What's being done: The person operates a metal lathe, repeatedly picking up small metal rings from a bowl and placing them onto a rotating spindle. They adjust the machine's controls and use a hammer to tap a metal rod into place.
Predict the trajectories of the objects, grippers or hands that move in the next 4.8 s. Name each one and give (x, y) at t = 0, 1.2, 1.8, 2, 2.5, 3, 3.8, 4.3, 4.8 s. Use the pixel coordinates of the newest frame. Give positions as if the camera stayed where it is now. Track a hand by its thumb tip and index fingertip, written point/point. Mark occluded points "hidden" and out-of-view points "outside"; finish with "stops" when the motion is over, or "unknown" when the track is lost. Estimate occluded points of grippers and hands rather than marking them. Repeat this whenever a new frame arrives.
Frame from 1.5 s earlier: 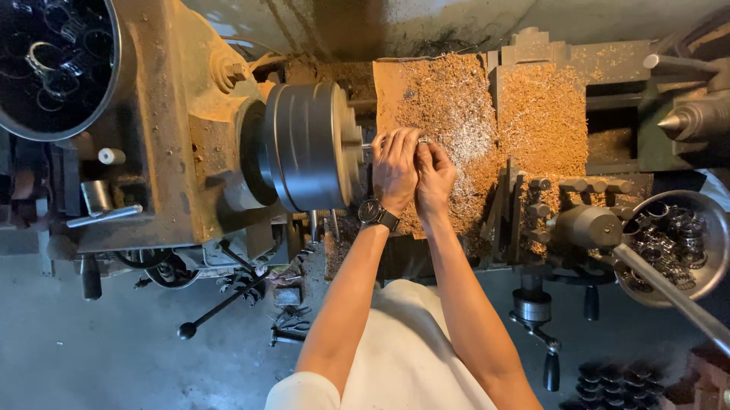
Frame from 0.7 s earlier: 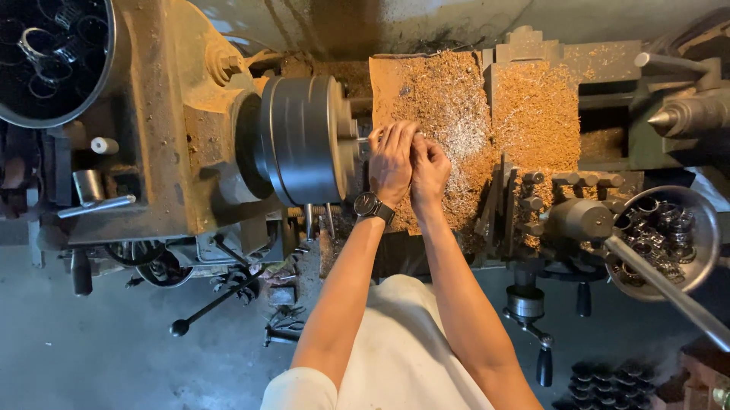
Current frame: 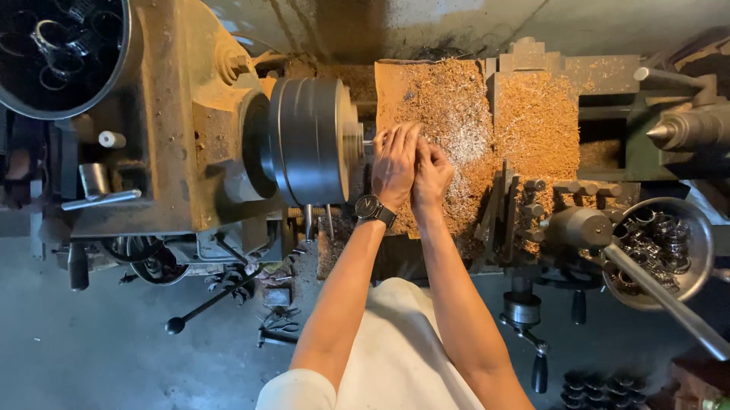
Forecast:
small slotted metal ring: hidden hidden (423, 139) hidden hidden hidden hidden (421, 139) (432, 160)

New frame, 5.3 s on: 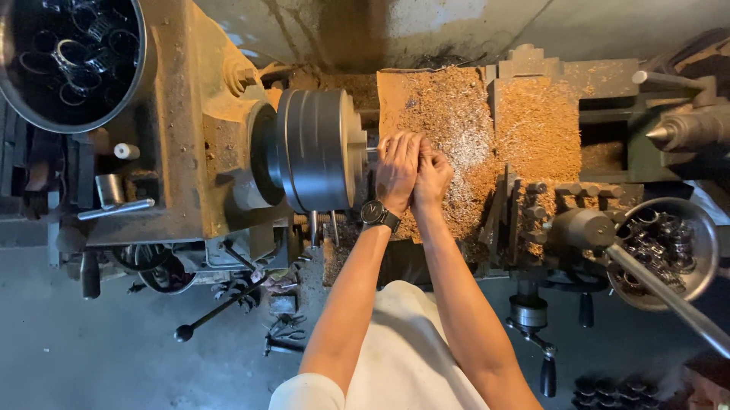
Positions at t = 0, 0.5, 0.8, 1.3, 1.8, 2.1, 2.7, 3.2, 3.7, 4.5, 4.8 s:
small slotted metal ring: (445, 191) (461, 220) (466, 234) (453, 241) (447, 234) (443, 230) (436, 199) (422, 150) stops
left hand: (417, 150)/(417, 132) (434, 232)/(435, 220) (437, 238)/(442, 226) (439, 248)/(440, 231) (426, 235)/(427, 223) (427, 234)/(427, 221) (435, 221)/(434, 189) (424, 161)/(418, 131) (416, 149)/(418, 133) stops
right hand: (427, 142)/(416, 156) (456, 224)/(472, 202) (458, 239)/(481, 220) (452, 256)/(470, 237) (454, 253)/(470, 238) (450, 248)/(464, 233) (447, 204)/(443, 194) (430, 152)/(424, 146) (421, 149)/(414, 150) stops

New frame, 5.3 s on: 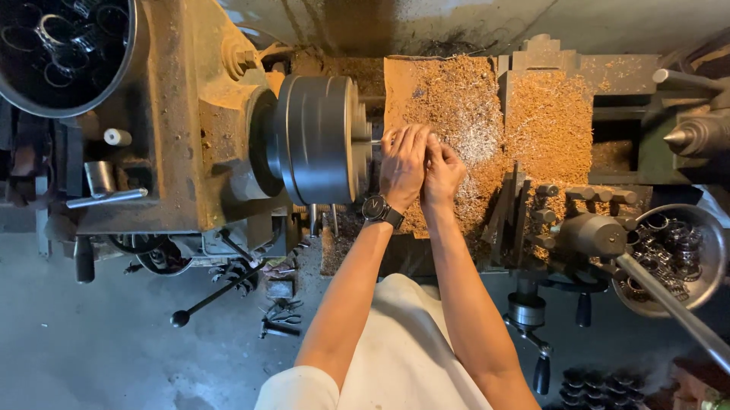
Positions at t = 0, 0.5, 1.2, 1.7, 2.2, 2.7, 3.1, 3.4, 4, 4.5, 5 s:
small slotted metal ring: (433, 137) (433, 139) hidden hidden hidden (433, 137) (434, 138) (437, 144) (443, 157) (461, 253) (456, 260)
left hand: (426, 143)/(427, 125) (427, 143)/(428, 123) (424, 144)/(426, 126) (424, 142)/(426, 123) (422, 141)/(425, 123) (425, 142)/(428, 125) (425, 141)/(428, 125) (426, 141)/(428, 124) (427, 178)/(433, 148) (442, 259)/(441, 244) (440, 267)/(442, 257)
right hand: (434, 139)/(426, 139) (434, 142)/(426, 142) (434, 140)/(426, 138) (434, 139)/(424, 142) (433, 136)/(422, 148) (434, 137)/(423, 141) (435, 139)/(424, 139) (434, 137)/(422, 147) (454, 145)/(441, 151) (451, 258)/(477, 244) (446, 269)/(471, 253)

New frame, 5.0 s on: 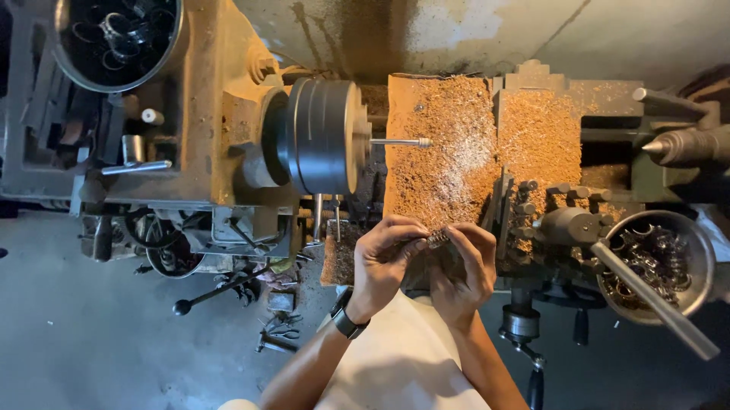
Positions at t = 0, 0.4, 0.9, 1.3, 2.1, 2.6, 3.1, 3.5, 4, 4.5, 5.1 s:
small slotted metal ring: (437, 238) (343, 243) (25, 4) hidden hidden hidden hidden hidden hidden hidden hidden
small slotted metal ring: hidden hidden hidden hidden (659, 238) (688, 381) (471, 232) (455, 214) (421, 147) (422, 145) hidden
left hand: (422, 245)/(424, 235) (364, 235)/(360, 224) outside (399, 267)/(407, 250) (463, 290)/(468, 284) (441, 249)/(448, 244) (418, 247)/(426, 242) (417, 236)/(422, 230) (417, 163)/(413, 129) (416, 148)/(418, 131) (417, 144)/(420, 128)
right hand: (429, 249)/(449, 229) (394, 260)/(425, 220) (408, 239)/(408, 235) (429, 277)/(437, 273) (660, 237)/(663, 242) (683, 376)/(686, 360) (467, 246)/(486, 223) (451, 221)/(465, 200) (431, 149)/(429, 141) (423, 150)/(419, 147) (424, 146)/(418, 146)

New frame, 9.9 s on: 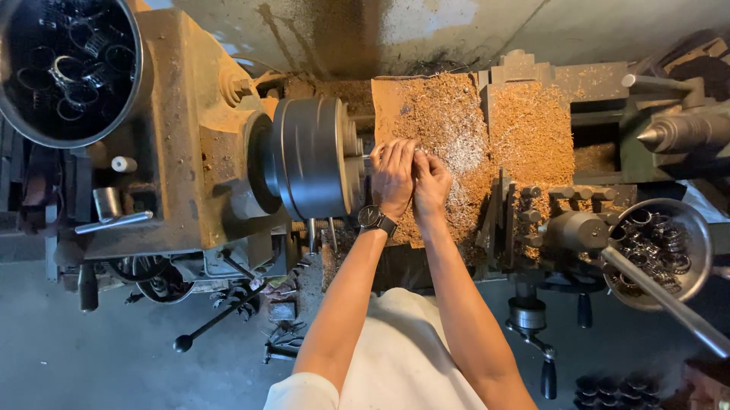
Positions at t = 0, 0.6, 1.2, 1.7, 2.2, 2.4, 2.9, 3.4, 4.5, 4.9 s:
small slotted metal ring: (419, 149) (419, 151) (419, 154) hidden hidden hidden hidden hidden (421, 165) (443, 221)
left hand: (413, 154)/(414, 138) (413, 155)/(413, 139) (412, 156)/(414, 140) (413, 156)/(414, 140) (412, 155)/(414, 139) (413, 155)/(413, 141) (413, 155)/(414, 140) (413, 154)/(413, 139) (411, 178)/(413, 151) (416, 228)/(424, 222)
right hand: (420, 154)/(413, 154) (421, 151)/(411, 158) (419, 155)/(412, 156) (420, 152)/(412, 154) (419, 153)/(412, 156) (419, 156)/(412, 155) (420, 155)/(413, 155) (420, 153)/(412, 154) (431, 154)/(425, 161) (434, 227)/(452, 207)

